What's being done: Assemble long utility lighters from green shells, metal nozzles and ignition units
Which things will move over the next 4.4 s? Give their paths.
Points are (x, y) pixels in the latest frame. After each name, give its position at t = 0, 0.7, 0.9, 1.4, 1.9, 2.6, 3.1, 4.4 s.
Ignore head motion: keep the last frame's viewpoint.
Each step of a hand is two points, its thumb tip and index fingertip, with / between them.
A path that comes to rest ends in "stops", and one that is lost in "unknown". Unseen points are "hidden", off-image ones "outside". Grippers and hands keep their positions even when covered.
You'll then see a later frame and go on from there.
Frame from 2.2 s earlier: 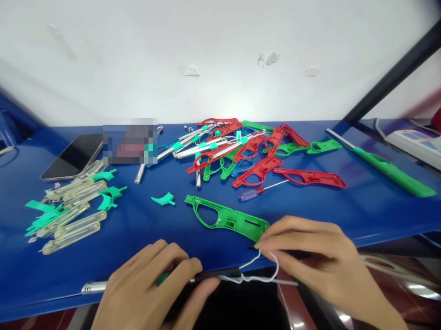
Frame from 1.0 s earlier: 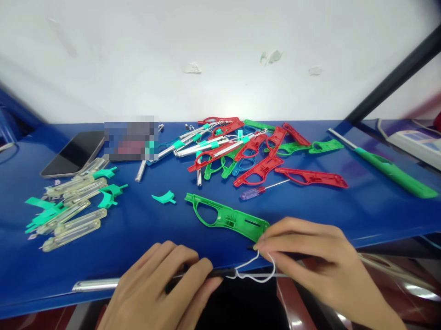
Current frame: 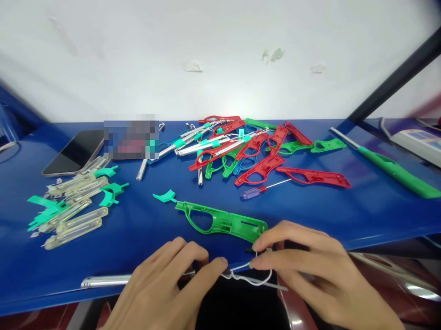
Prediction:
metal nozzle with teal collar, white wires and black igniter: (185, 275) (185, 275) (185, 273) (185, 269) (185, 264) (189, 261) (189, 263) (186, 267)
right hand: (278, 257)/(253, 269) (260, 283)/(249, 276) (252, 279)/(244, 273) (230, 271)/(229, 270) (231, 262)/(230, 260) (237, 254)/(233, 255) (237, 257)/(232, 256) (238, 261)/(233, 263)

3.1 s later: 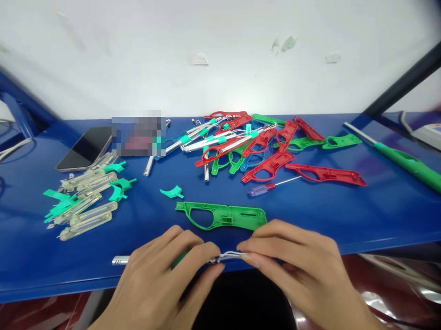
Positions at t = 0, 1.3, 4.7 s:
right hand: (245, 254)/(240, 253) (246, 258)/(241, 259) (248, 259)/(237, 264)

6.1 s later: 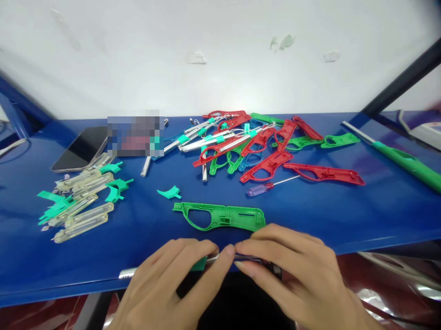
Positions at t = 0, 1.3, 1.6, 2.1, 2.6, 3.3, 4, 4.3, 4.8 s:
metal nozzle with teal collar, white wires and black igniter: (201, 263) (186, 255) (185, 255) (183, 256) (182, 256) (183, 261) (181, 261) stops
left hand: (200, 285)/(228, 254) (197, 255)/(215, 252) (198, 255)/(209, 246) (198, 252)/(209, 249) (201, 253)/(209, 244) (196, 257)/(206, 254) (194, 252)/(207, 250) stops
right hand: (245, 259)/(240, 257) (248, 254)/(241, 241) (243, 255)/(236, 242) (241, 257)/(234, 247) (243, 258)/(231, 240) (248, 257)/(241, 254) (242, 260)/(241, 251) (243, 261)/(238, 243) (253, 251)/(232, 244)

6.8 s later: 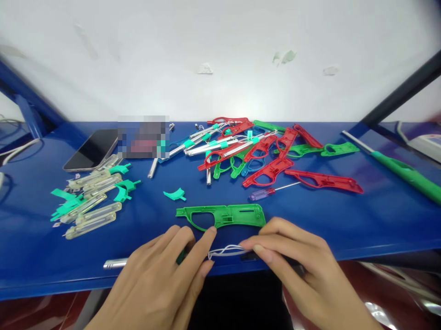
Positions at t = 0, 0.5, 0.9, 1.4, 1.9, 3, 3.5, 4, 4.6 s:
metal nozzle with teal collar, white wires and black igniter: (186, 258) (186, 258) (186, 258) (181, 252) (182, 214) (169, 211) stops
left hand: (199, 263)/(216, 233) (195, 262)/(214, 234) (198, 263)/(218, 233) (194, 251)/(210, 238) (178, 217)/(196, 206) (171, 217)/(184, 213) (175, 215)/(185, 213) (173, 215)/(186, 208) (173, 218)/(186, 212)
right hand: (258, 249)/(241, 251) (257, 249)/(240, 253) (257, 248)/(243, 254) (257, 244)/(240, 248) (234, 211)/(222, 213) (222, 212)/(211, 215) (223, 212)/(212, 214) (224, 212)/(211, 213) (224, 211)/(213, 216)

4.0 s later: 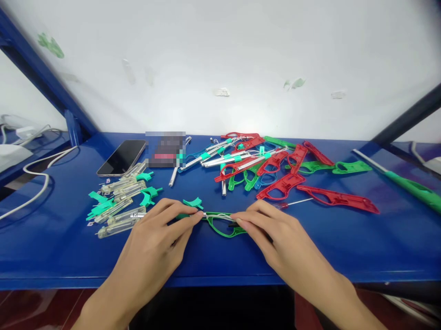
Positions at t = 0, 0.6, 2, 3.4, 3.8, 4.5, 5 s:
left hand: (194, 221)/(207, 216) (194, 224)/(206, 220) (190, 232)/(209, 219) (224, 218)/(237, 217) (222, 216)/(232, 215) (229, 220)/(236, 217) (229, 221)/(235, 221)
right hand: (241, 222)/(228, 222) (242, 221)/(229, 225) (248, 227)/(244, 227) (253, 227)/(241, 226) (250, 226)/(243, 227) (252, 224)/(247, 230) (254, 219)/(243, 225)

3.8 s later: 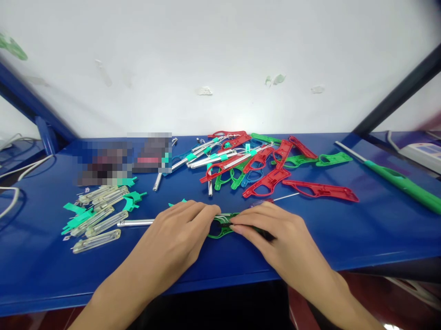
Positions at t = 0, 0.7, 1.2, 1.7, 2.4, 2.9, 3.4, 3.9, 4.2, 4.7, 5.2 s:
metal nozzle with teal collar, white wires and black igniter: (183, 220) (180, 225) stops
left hand: (207, 219)/(217, 216) (213, 222)/(220, 218) (214, 223)/(220, 223) (212, 227)/(220, 231) (216, 227)/(220, 230) (216, 230)/(219, 233) (219, 229)/(225, 227) (219, 228)/(221, 231) (217, 229)/(224, 226) (218, 232)/(221, 234) (219, 232)/(221, 233)
right hand: (236, 226)/(228, 227) (237, 224)/(231, 231) (239, 219)/(228, 225) (237, 223)/(225, 227) (236, 223)/(229, 225) (233, 226)/(226, 227) (236, 227)/(227, 230) (229, 233)/(227, 233) (232, 229)/(227, 236) (233, 227)/(227, 232) (238, 233)/(227, 234)

